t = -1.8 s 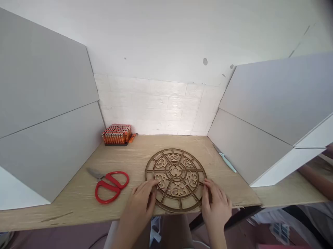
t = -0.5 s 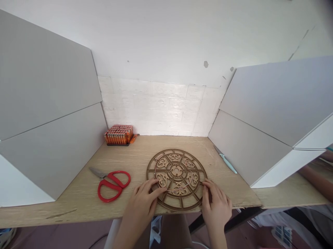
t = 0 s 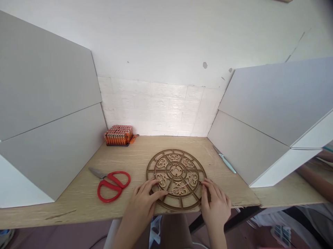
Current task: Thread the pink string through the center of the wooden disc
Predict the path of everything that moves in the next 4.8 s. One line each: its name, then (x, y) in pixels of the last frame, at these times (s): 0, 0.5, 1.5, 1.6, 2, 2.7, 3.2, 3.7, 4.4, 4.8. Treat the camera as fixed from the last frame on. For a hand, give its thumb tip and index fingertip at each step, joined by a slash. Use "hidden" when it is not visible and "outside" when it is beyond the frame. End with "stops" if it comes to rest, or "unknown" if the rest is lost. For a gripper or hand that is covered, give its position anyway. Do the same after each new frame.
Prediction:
round carved wooden disc: (176, 171) (176, 171) (174, 166) (172, 163) (167, 158) (166, 155) stops
thin pink string: (180, 188) (179, 188) (174, 182) (172, 179) (167, 170) (164, 168) (168, 164) (169, 165) (169, 162) (169, 162)
left hand: (152, 197)/(167, 192) (153, 195)/(164, 188) (147, 184)/(148, 179) (146, 182)/(147, 177) (157, 166)/(159, 164) (162, 158)/(163, 164) (163, 170)/(162, 171) (166, 168)/(165, 172) (166, 167)/(167, 170) (169, 166)/(167, 169)
right hand: (206, 187)/(203, 183) (205, 187)/(203, 183) (196, 180)/(197, 175) (193, 177)/(193, 172) (183, 166)/(182, 158) (176, 164)/(173, 164) (176, 167)/(176, 169) (176, 162)/(175, 165) (174, 154)/(172, 157) (173, 156)/(172, 158)

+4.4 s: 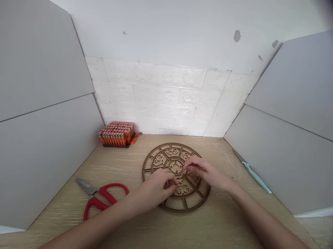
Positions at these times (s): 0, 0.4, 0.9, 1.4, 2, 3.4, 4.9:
thin pink string: (181, 178) (181, 178) (181, 177) (182, 183) (176, 184) (170, 187) (171, 187)
left hand: (177, 186)/(178, 189) (181, 187)/(178, 188) (180, 179)/(177, 187) (176, 186)/(177, 188) (174, 189)/(173, 187) (167, 191)/(165, 195) (168, 191)/(164, 195)
right hand: (188, 167)/(185, 170) (187, 169)/(185, 172) (187, 171)/(184, 173) (187, 183)/(184, 180) (177, 191)/(179, 194) (172, 193)/(173, 194) (173, 208)/(178, 196)

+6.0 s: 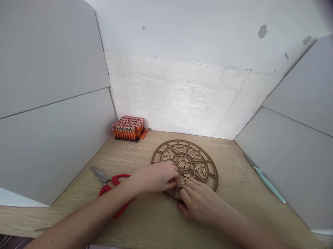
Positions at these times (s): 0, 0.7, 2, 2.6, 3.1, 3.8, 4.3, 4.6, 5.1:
thin pink string: (180, 177) (181, 177) (182, 174) (181, 174) (184, 171) (186, 173) (198, 188) (200, 186) (201, 185)
left hand: (176, 184)/(174, 188) (177, 183)/(175, 187) (178, 177)/(176, 182) (179, 176)/(176, 179) (182, 170)/(183, 174) (177, 169)/(174, 171) (178, 172)/(174, 174) (175, 170)/(174, 172) (175, 175)/(176, 180)
right hand: (181, 202)/(184, 200) (184, 200)/(185, 200) (186, 198)/(189, 200) (186, 192)/(191, 196) (190, 176)/(191, 179) (194, 174)/(195, 176) (204, 165)/(204, 170) (207, 173)/(211, 176) (216, 177)/(219, 180)

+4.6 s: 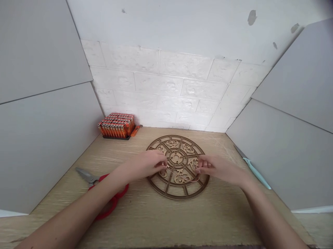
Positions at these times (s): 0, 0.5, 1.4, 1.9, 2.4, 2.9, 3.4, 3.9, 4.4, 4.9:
thin pink string: (191, 181) (191, 180) (188, 173) (181, 168) (182, 159) (180, 152) (182, 151) (178, 153) stops
left hand: (166, 167)/(164, 169) (165, 172)/(166, 177) (172, 178)/(170, 181) (172, 166)/(171, 167) (172, 161)/(170, 163) (166, 150)/(164, 153) (172, 165)/(170, 166) (169, 155)/(168, 157) (171, 152)/(169, 156) (158, 151)/(152, 142)
right hand: (197, 168)/(202, 171) (207, 171)/(210, 173) (203, 168)/(203, 167) (189, 174)/(186, 170) (191, 160)/(191, 165) (192, 161)/(196, 168) (193, 158)/(184, 146) (189, 162)/(187, 164) (193, 153)/(197, 157) (195, 153)/(199, 157)

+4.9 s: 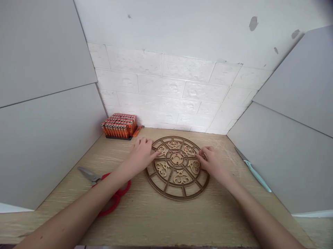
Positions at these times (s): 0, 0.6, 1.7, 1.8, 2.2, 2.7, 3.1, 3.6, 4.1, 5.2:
round carved wooden disc: (177, 159) (177, 159) (177, 150) (178, 149) (181, 146) (182, 143) (184, 140) (183, 146) (183, 148) (183, 152)
thin pink string: (181, 154) (180, 155) (179, 153) (179, 153) (180, 151) (177, 153) (174, 154) (175, 158) (176, 165) (178, 168)
left hand: (160, 152)/(154, 143) (162, 150)/(152, 144) (161, 143)/(155, 130) (161, 143)/(156, 129) (162, 142)/(157, 127) (165, 144)/(158, 127) (167, 145)/(158, 134) (169, 150)/(160, 140) (169, 151)/(161, 142) (170, 151)/(162, 145)
right hand: (196, 155)/(200, 158) (196, 156)/(200, 160) (198, 152)/(200, 155) (200, 150)/(200, 154) (215, 141)/(208, 152) (202, 150)/(201, 147) (194, 156)/(187, 147) (185, 165)/(180, 164) (183, 168)/(184, 170) (186, 170)/(186, 173)

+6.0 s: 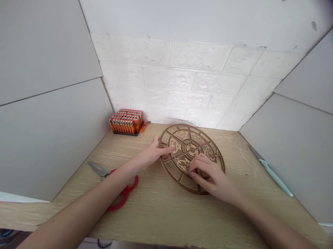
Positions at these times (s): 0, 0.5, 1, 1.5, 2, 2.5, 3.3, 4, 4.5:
round carved wooden disc: (192, 149) (192, 152) (192, 155) (187, 155) stops
thin pink string: (183, 165) (183, 172) (181, 177) (179, 177) (179, 175) (180, 173) (183, 179) (183, 171) (179, 172)
left hand: (176, 147)/(167, 142) (175, 158)/(164, 149) (174, 158)/(168, 158) (168, 161)/(152, 162) (168, 148)/(154, 156) (167, 150)/(158, 154) (159, 148)/(158, 147) (178, 151)/(177, 156) (179, 152)/(176, 153)
right hand: (193, 172)/(193, 177) (191, 179)/(191, 182) (190, 183)/(190, 185) (188, 184)/(188, 187) (190, 186)/(189, 188) (192, 185)/(191, 186) (198, 180)/(199, 182) (194, 181)/(194, 182) (191, 192)/(190, 194)

